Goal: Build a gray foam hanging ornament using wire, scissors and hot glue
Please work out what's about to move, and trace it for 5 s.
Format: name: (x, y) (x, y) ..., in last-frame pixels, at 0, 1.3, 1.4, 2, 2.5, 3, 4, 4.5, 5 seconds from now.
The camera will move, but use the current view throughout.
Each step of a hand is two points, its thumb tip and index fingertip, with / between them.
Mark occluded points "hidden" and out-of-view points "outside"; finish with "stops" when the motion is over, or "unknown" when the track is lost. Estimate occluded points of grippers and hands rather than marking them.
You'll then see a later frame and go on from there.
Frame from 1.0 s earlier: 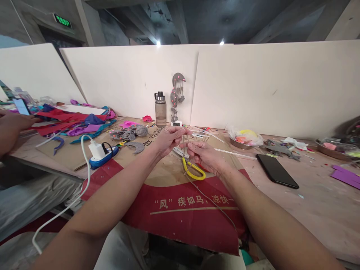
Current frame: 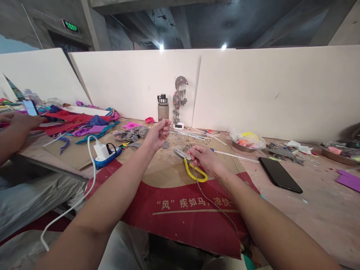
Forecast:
left hand: (166, 120)/(167, 121) (173, 122)/(174, 123) (176, 124)/(177, 125) (178, 126)/(179, 128) (175, 126)/(174, 127) (175, 129)/(170, 131) (197, 147)/(199, 149) (194, 145)/(194, 149) (198, 148)/(199, 147)
right hand: (187, 150)/(188, 154) (190, 148)/(191, 150) (194, 142)/(191, 143) (181, 150)/(178, 157) (182, 152)/(180, 158) (189, 150)/(187, 154) (195, 148)/(196, 157) (201, 145)/(199, 151) (199, 144)/(198, 152)

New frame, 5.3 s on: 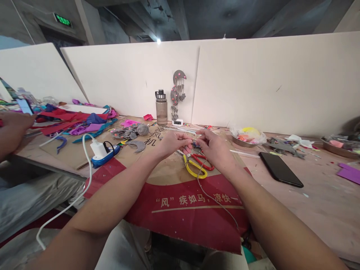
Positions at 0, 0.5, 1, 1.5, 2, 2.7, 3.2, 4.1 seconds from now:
long gray string: (201, 187) (201, 187) (200, 186) (202, 187) (203, 181) (203, 180) (206, 180) (213, 178)
left hand: (196, 142)/(193, 144) (195, 143)/(194, 145) (192, 135)/(192, 137) (191, 131)/(192, 135) (176, 123)/(178, 123) (177, 122)/(175, 122) (167, 119)/(166, 117) (172, 124)/(171, 119)
right hand: (199, 140)/(195, 135) (200, 140)/(198, 143) (195, 138)/(195, 144) (185, 142)/(184, 149) (184, 146)/(181, 151) (183, 147)/(180, 152) (182, 149)/(179, 154) (187, 149)/(194, 154)

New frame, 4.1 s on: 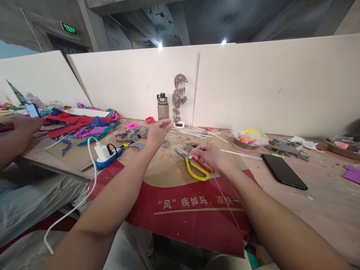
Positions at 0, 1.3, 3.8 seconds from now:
long gray string: (215, 180) (218, 181) (139, 204)
left hand: (173, 127)/(172, 122) (190, 144)/(190, 147) (165, 121)/(164, 124)
right hand: (189, 151)/(195, 156) (193, 147)/(194, 150) (182, 180)/(187, 180)

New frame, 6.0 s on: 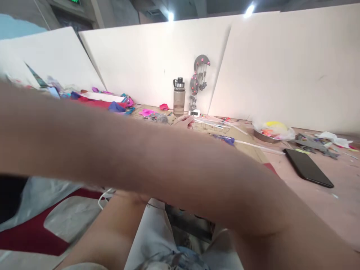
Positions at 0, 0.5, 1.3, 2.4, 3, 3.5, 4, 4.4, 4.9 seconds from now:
scissors with red and yellow handles: (214, 152) (214, 152) (213, 149) (216, 140) stops
long gray string: hidden (192, 133) (135, 206) stops

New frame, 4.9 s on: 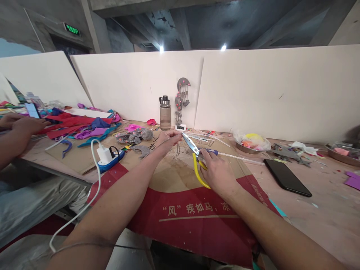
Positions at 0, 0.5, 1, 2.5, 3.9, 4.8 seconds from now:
scissors with red and yellow handles: (197, 154) (196, 156) (201, 159) (201, 160) (200, 160) (198, 169)
left hand: (183, 134)/(183, 138) (182, 133)/(181, 136) (183, 133)/(181, 134) (185, 135)/(183, 136) (186, 137)/(183, 137) (175, 122)/(171, 123)
right hand: (202, 164)/(201, 151) (201, 164)/(197, 153) (197, 156)/(192, 160) (197, 155)/(190, 158) (194, 156)/(192, 163) (198, 152)/(184, 165)

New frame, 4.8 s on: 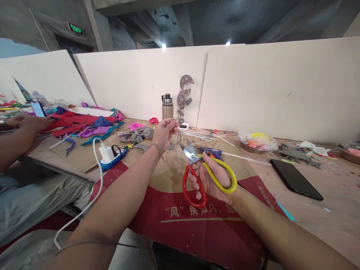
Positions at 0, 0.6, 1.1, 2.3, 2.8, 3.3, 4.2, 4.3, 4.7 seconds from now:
scissors with red and yellow handles: (201, 169) (204, 163) (208, 159) hidden (200, 196) stops
long gray string: (102, 241) (101, 244) (102, 242) (100, 243) (160, 157) (99, 236) (98, 232) (95, 230) (93, 230)
bunch of short gray string pieces: hidden hidden hidden (176, 144) (180, 142) (185, 148) (182, 158) stops
left hand: (177, 121)/(174, 122) (180, 120)/(176, 123) (176, 124)/(172, 127) (178, 122)/(177, 121) (184, 127)/(183, 126) (182, 139)/(181, 138) (170, 131)/(168, 132) (169, 131)/(168, 132) (158, 134)/(158, 133)
right hand: (202, 151)/(186, 165) (205, 151)/(192, 158) (211, 149)/(201, 152) unknown

